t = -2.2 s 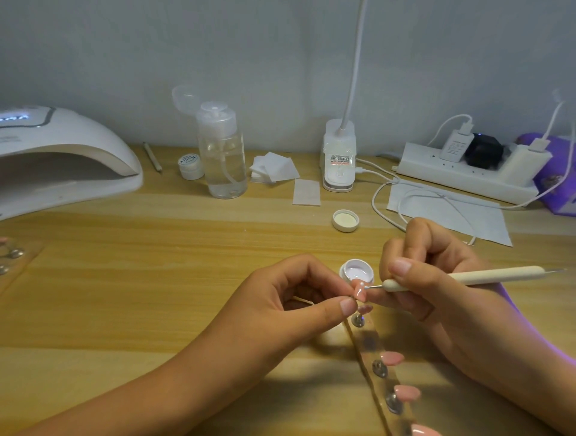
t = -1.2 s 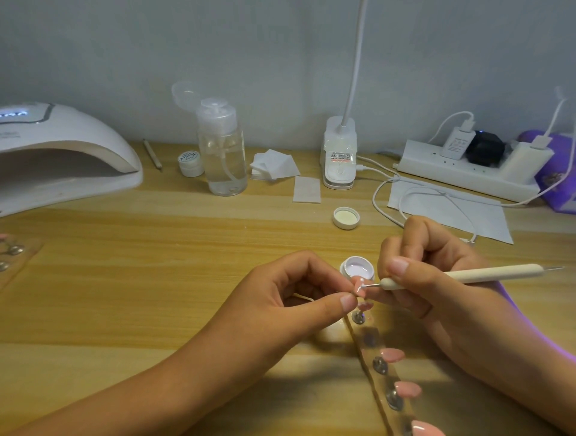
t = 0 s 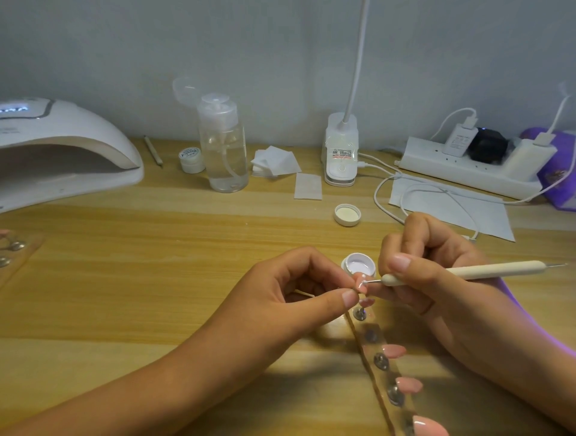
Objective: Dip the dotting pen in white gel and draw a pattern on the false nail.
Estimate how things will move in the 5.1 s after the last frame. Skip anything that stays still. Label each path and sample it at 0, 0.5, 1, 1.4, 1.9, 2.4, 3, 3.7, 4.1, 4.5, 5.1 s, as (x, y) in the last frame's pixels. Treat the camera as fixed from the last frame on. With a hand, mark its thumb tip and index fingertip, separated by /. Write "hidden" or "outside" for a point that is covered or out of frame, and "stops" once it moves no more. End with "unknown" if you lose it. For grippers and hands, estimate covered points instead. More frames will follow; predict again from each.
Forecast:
cream dotting pen: (466, 272) (470, 270) (436, 215) (409, 219) (441, 210) (475, 268) (472, 279) stops
pink false nail on metal stand: (361, 284) (362, 284) (355, 276) (348, 264) (345, 260) (356, 275) (359, 283) stops
left hand: (360, 303)/(363, 294) (360, 302)/(365, 296) (360, 296)/(357, 283) (345, 283)/(353, 273) (344, 281)/(352, 275) (359, 295)/(361, 286) (360, 301)/(361, 293) (360, 301)/(363, 291) (359, 300)/(363, 292) (357, 299)/(361, 292) (364, 303)/(362, 291)
right hand: (393, 267)/(420, 273) (402, 259)/(426, 270) (385, 237)/(373, 228) (370, 248)/(361, 248) (391, 231)/(381, 230) (404, 257)/(429, 267) (395, 271)/(390, 267) (395, 268)/(425, 275) (397, 274)/(421, 276) (394, 271)/(424, 279) (392, 270)/(402, 271)

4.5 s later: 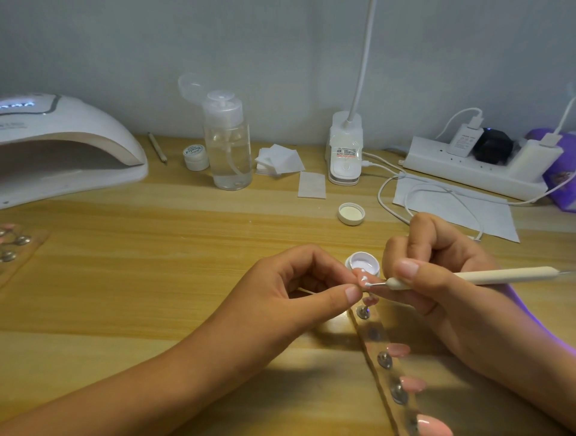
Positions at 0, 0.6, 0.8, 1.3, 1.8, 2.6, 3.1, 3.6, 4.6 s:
cream dotting pen: (474, 278) (474, 278) (475, 279) (476, 279) (476, 278) (495, 235) (487, 233) (477, 231) (415, 218)
pink false nail on metal stand: (364, 282) (364, 282) (365, 283) (365, 283) (365, 283) (356, 266) (399, 333) (391, 327) (391, 327)
pink false nail on metal stand: (397, 350) (397, 350) (397, 350) (397, 350) (397, 350) (397, 350) (397, 350) (395, 350) (405, 362)
left hand: (362, 297)/(366, 290) (369, 302)/(367, 289) (362, 299)/(366, 289) (362, 300)/(366, 292) (366, 301)/(365, 290) (363, 290)/(350, 281) (396, 339)/(379, 337) (387, 356)/(390, 354) (393, 347)/(394, 354)
right hand: (400, 270)/(430, 278) (397, 269)/(407, 270) (390, 273)/(402, 270) (396, 274)/(428, 277) (402, 271)/(429, 279) (435, 203)/(459, 225) (423, 203)/(444, 222) (413, 210)/(413, 211) (376, 241)/(369, 245)

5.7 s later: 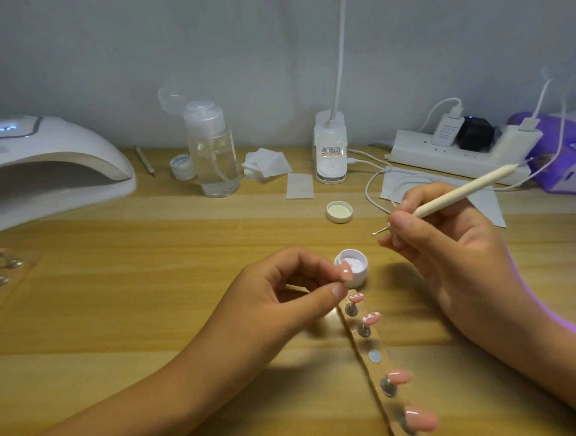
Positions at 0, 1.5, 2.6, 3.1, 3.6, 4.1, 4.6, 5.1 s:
cream dotting pen: (452, 197) (478, 243) (460, 262) (457, 263) stops
pink false nail on metal stand: (346, 271) (343, 271) (357, 292) stops
left hand: (348, 297)/(349, 284) (347, 284)/(348, 281) (356, 304)/(359, 296) (358, 307)/(359, 300) stops
right hand: (395, 225)/(405, 216) (390, 225)/(423, 241) (376, 261)/(405, 269) (375, 263)/(402, 271) (378, 260)/(406, 270) (377, 262)/(405, 271) (375, 265)/(404, 274) (371, 266)/(402, 271)

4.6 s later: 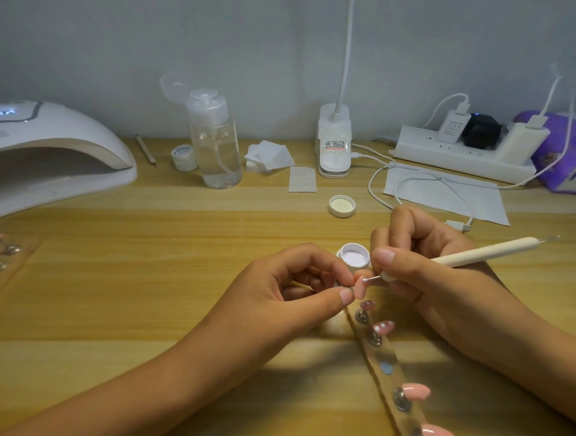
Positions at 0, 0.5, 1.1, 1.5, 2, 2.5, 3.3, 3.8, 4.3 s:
cream dotting pen: (463, 258) (461, 257) (460, 258) (466, 236) (436, 211) (409, 217) (469, 245) (459, 257) (457, 257)
pink false nail on metal stand: (359, 288) (359, 288) (358, 288) (360, 286) (350, 264) (339, 254) (347, 262) (350, 267) (351, 269)
left hand: (360, 302)/(362, 294) (361, 301)/(360, 296) (360, 301)/(359, 298) (358, 302)/(360, 294) (354, 285)/(351, 276) (338, 269)/(353, 258) (344, 279)/(356, 272) (348, 287)/(354, 279) (350, 287)/(353, 279)
right hand: (380, 258)/(410, 268) (377, 259)/(408, 264) (376, 263)/(404, 267) (426, 199)/(407, 234) (379, 229)/(377, 224) (369, 236)/(356, 243) (406, 237)/(423, 241) (392, 249)/(412, 252) (385, 249)/(410, 253)

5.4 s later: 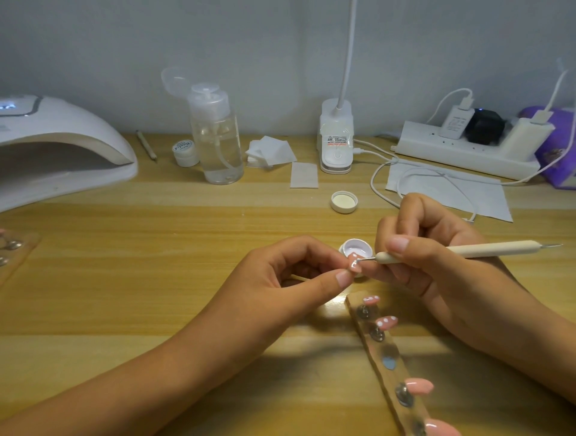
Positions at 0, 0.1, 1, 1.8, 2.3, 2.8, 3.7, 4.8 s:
cream dotting pen: (461, 252) (460, 251) (459, 252) (458, 200) (411, 213) (458, 190) (463, 243) (457, 251)
pink false nail on metal stand: (355, 264) (354, 264) (354, 264) (353, 260) (344, 251) (345, 254) (355, 262) (355, 266)
left hand: (355, 284)/(359, 275) (353, 283)/(359, 275) (353, 283)/(359, 275) (350, 280)/(358, 270) (344, 268)/(354, 261) (344, 271)/(357, 262) (351, 280)/(359, 274) (355, 281)/(360, 278)
right hand: (387, 249)/(412, 253) (389, 247)/(411, 251) (384, 251)/(407, 251) (414, 199)/(405, 182) (377, 224)/(363, 236) (408, 197)/(399, 202) (398, 232)/(425, 246) (397, 240)/(416, 248)

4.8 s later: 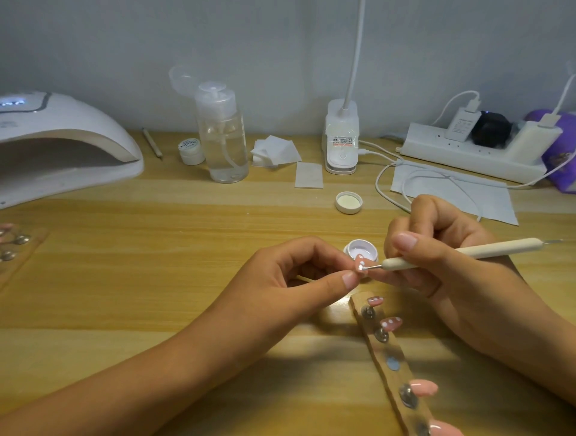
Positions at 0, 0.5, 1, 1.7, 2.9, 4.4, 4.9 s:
cream dotting pen: (464, 253) (465, 253) (464, 253) (463, 254) (476, 217) (438, 197) (443, 190)
pink false nail on metal stand: (361, 266) (360, 266) (360, 266) (361, 267) (372, 295) (410, 353) (410, 353)
pink false nail on metal stand: (422, 388) (422, 388) (422, 388) (422, 388) (422, 388) hidden (346, 235)
left hand: (361, 282)/(366, 278) (364, 283)/(365, 279) (360, 281)/(365, 279) (359, 284)/(364, 278) (384, 304)/(381, 289) (398, 366)/(431, 417) (350, 259)/(359, 249)
right hand: (404, 242)/(423, 250) (406, 240)/(426, 249) (400, 244)/(425, 251) (400, 246)/(425, 253) (429, 189)/(452, 216) (407, 208)/(386, 203) (405, 202)/(394, 204)

